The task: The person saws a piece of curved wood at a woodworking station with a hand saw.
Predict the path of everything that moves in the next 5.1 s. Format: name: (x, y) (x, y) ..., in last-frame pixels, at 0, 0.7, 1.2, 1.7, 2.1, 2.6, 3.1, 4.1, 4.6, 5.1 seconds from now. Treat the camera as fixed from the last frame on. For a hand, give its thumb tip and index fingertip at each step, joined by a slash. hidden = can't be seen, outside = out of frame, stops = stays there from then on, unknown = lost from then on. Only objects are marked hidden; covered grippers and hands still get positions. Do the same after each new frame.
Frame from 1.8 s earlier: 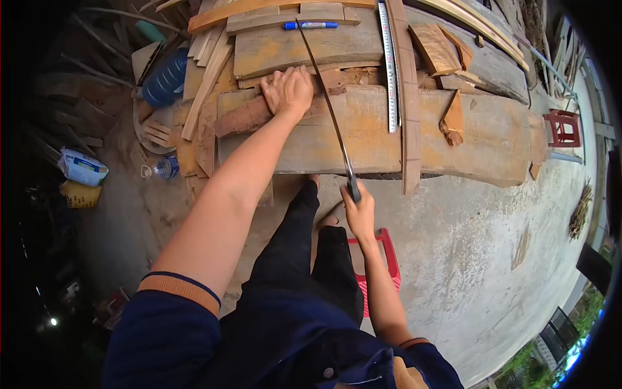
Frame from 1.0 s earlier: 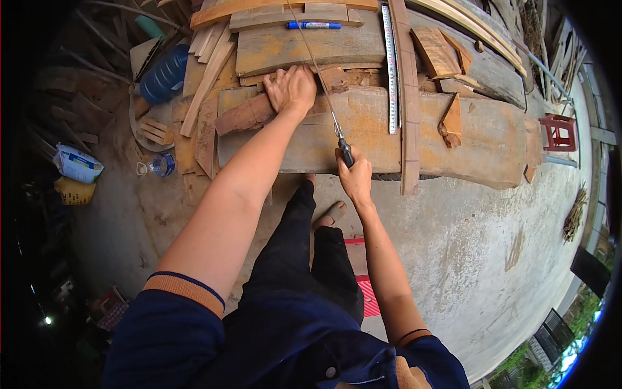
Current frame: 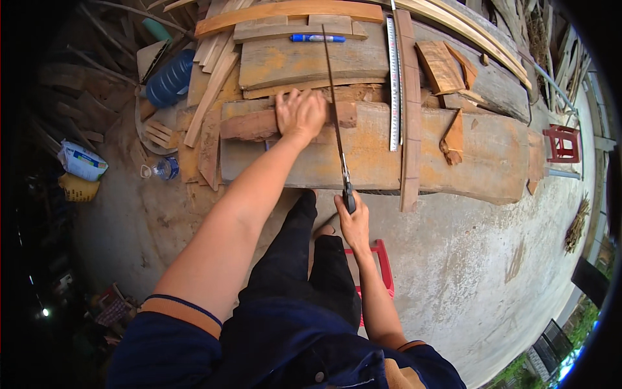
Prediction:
hand saw with black handle: (337, 122) (337, 115) (372, 95) (341, 144) (344, 162) (342, 114) (342, 106) (342, 149) (346, 164) (347, 176)
reddish-brown curved wood piece: (289, 122) (282, 107) (284, 110) (289, 114) (288, 111) (293, 112) (295, 112) (286, 112) stops
left hand: (319, 92)/(312, 102) (308, 75)/(302, 87) (311, 81)/(304, 91) (317, 84)/(310, 96) (315, 78)/(309, 92) (321, 79)/(312, 90) (323, 78)/(315, 90) (315, 78)/(307, 90) stops
right hand: (336, 195)/(342, 201) (338, 166)/(345, 180) (355, 154)/(360, 167) (340, 217)/(347, 228) (347, 237)/(353, 246) (347, 175)/(352, 184) (349, 175)/(354, 184) (347, 221)/(353, 229) (348, 239)/(352, 245) (355, 250)/(359, 255)

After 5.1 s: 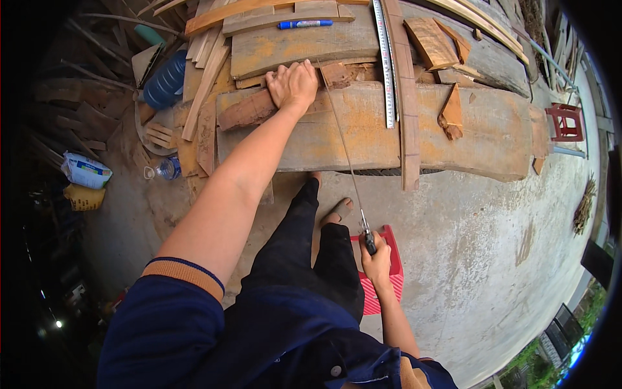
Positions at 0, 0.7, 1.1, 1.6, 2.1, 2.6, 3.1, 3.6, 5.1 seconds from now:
hand saw with black handle: (348, 159) (348, 157) (350, 158) (340, 105) (334, 90) (344, 105) (350, 138) (401, 131) (372, 77)
right hand: (360, 234)/(365, 239) (354, 224)/(360, 231) (362, 230)/(366, 236) (351, 173)/(356, 182) (348, 152)/(355, 166) (353, 178)/(358, 193) (354, 217)/(359, 227) (384, 174)/(392, 182) (352, 141)/(375, 121)

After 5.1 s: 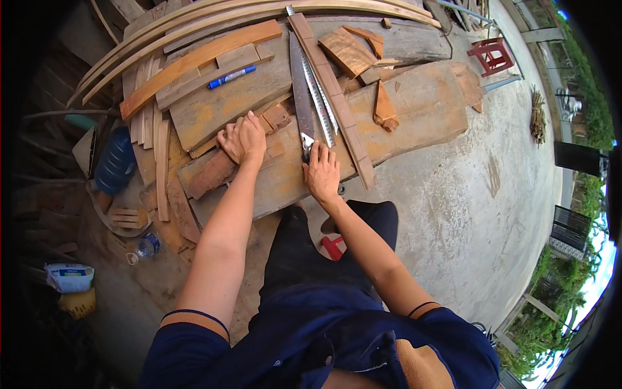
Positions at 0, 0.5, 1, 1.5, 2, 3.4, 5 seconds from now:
hand saw with black handle: (302, 102) (307, 101) (304, 104) (300, 107) (313, 105) (251, 112) (287, 94)
reddish-brown curved wood piece: (238, 151) (243, 148) (240, 154) (240, 156) (198, 142) (196, 137) (197, 134)
left hand: (250, 113)/(248, 126) (255, 109)/(255, 121) (283, 161)/(257, 112) (269, 162)/(262, 113) (229, 132)/(203, 94) (199, 96)/(199, 107) (222, 136)/(205, 96)
right hand: (305, 165)/(318, 141) (311, 166)/(321, 137) (311, 173)/(318, 140) (311, 173)/(316, 139) (325, 159)/(328, 138) (301, 153)/(310, 154) (307, 153)/(307, 129)

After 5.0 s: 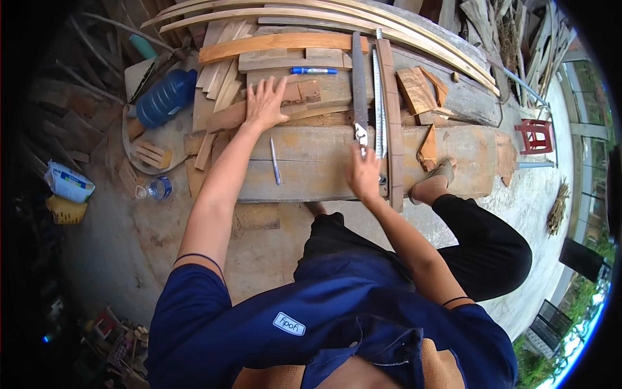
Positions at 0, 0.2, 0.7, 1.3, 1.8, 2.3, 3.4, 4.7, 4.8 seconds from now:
hand saw with black handle: (360, 105) (360, 105) (360, 105) (360, 104) (358, 98) (330, 84) (305, 100) (282, 74) (288, 79)
reddish-brown curved wood piece: (263, 107) (248, 133) (235, 175) (262, 119) (255, 108) (255, 111) (258, 111) stops
thin purple ballpoint pen: (275, 160) (275, 160) (315, 148) (421, 143) stops
left hand: (284, 118)/(284, 78) (273, 140)/(253, 102) (257, 174)/(236, 142) (286, 120)/(274, 81) (280, 116)/(271, 77) (275, 79)/(265, 78) (274, 77)/(268, 85) stops
right hand: (352, 163)/(360, 143) (299, 188)/(288, 173) (319, 162)/(319, 154) (368, 170)/(376, 156) (357, 159)/(370, 147) (349, 143)/(355, 144) (346, 166)/(348, 161) (316, 121)/(321, 124) (314, 121)/(320, 124)

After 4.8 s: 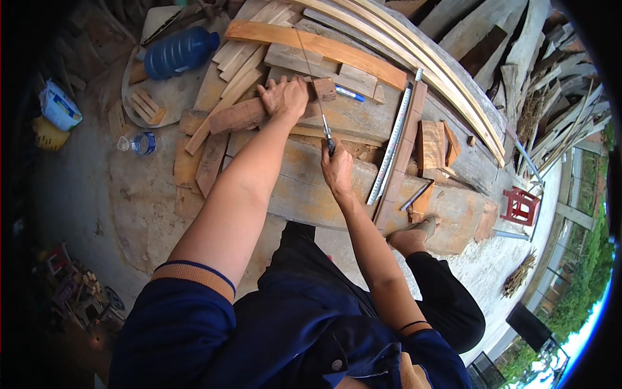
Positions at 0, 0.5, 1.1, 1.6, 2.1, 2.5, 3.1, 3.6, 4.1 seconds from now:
hand saw with black handle: (316, 92) (317, 104) (317, 93) (320, 86) (320, 89) (324, 92) (329, 126) (328, 108) (329, 109)
right hand: (325, 142)/(328, 146) (327, 157)/(331, 158) (320, 146)/(323, 149) (326, 139)/(330, 143) (329, 141)/(332, 148) (328, 144)/(331, 152) (343, 185)/(347, 190) (341, 171)/(345, 178) (342, 169)/(345, 172)

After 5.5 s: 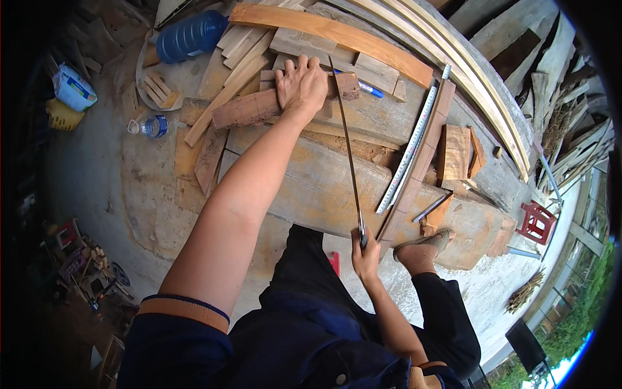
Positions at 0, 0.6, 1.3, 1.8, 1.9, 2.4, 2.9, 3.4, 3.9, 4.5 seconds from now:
hand saw with black handle: (349, 151) (347, 135) (350, 84) (353, 85) (349, 83) (350, 81) (351, 82) (353, 95) (347, 115) (349, 112)
reddish-brown curved wood piece: (287, 101) (287, 99) (297, 94) (299, 93) (297, 92) (297, 92) (297, 92) (298, 92) (291, 91) (293, 91)
left hand: (320, 71)/(312, 68) (323, 69)/(314, 66) (329, 66)/(321, 62) (331, 64)/(323, 62) stops
right hand: (354, 226)/(356, 226) (351, 207)/(353, 209) (349, 150)/(352, 156) (350, 158)/(349, 164) (348, 152)/(349, 158) (349, 152)/(350, 158) (349, 153)/(351, 162) (348, 168)/(349, 174) (347, 189)/(347, 194) (347, 189)/(347, 193)

